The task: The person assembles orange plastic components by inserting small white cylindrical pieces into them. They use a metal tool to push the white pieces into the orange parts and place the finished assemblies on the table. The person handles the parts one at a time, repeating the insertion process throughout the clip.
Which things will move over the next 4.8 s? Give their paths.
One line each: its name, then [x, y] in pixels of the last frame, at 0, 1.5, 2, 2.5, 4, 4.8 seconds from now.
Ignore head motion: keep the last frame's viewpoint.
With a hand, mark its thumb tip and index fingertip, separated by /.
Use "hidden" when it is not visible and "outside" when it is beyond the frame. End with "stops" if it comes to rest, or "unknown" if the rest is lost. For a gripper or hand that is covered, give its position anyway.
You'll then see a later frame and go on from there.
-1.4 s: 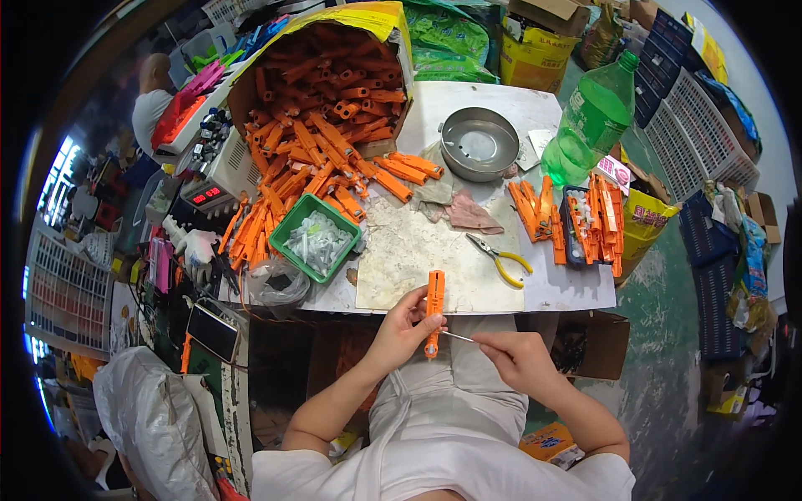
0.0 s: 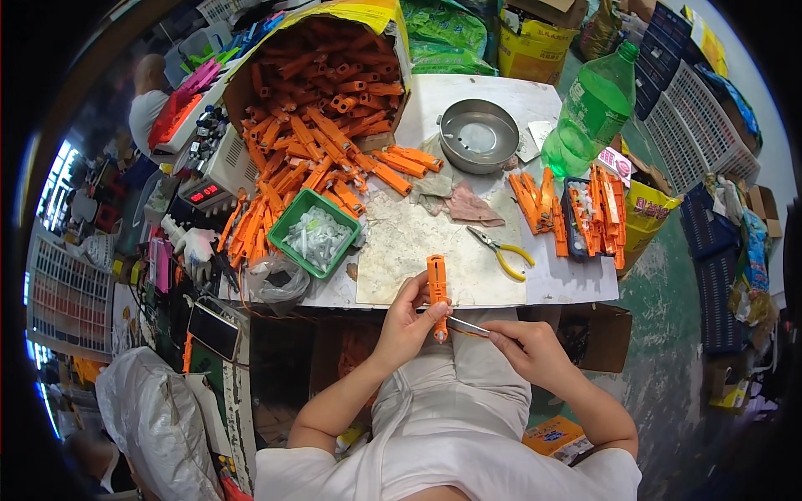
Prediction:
orange plastic body with inner mechanism: hidden [441, 301] [436, 298] [439, 297] [428, 284] [430, 282]
orange plastic cover half: hidden [439, 294] [433, 293] [433, 292] [425, 279] [449, 247]
small metal screwdriver: [484, 331] [482, 335] [477, 337] [483, 333] [499, 227] [499, 227]
right hand: [492, 339]/[484, 327] [487, 340]/[478, 339] [490, 357]/[475, 334] [489, 339]/[481, 333] [445, 292]/[442, 272] [438, 296]/[438, 272]

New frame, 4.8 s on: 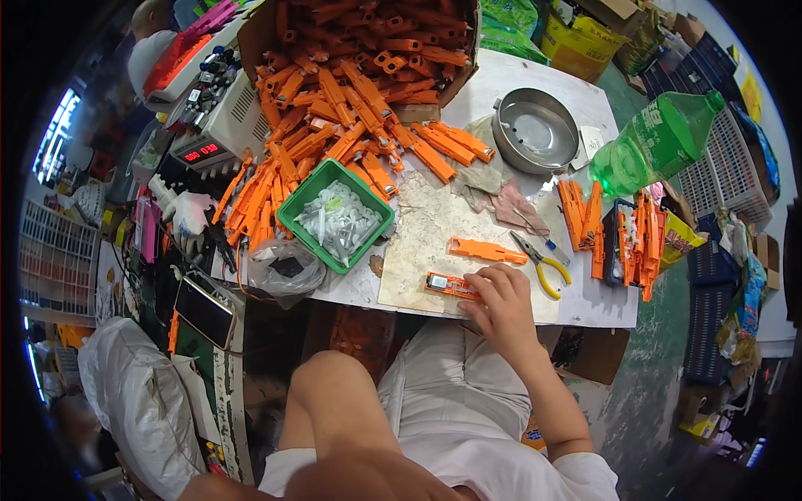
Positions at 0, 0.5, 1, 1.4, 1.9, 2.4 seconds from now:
orange plastic body with inner mechanism: [461, 288] [459, 290] [457, 293] [458, 292] [460, 287] [486, 292]
small white piece: hidden hidden hidden hidden [459, 300] [518, 344]
right hand: [466, 304]/[471, 278] [466, 308]/[471, 277] [457, 307]/[462, 280] [454, 305]/[461, 281] [457, 321]/[474, 295] [529, 337]/[524, 331]

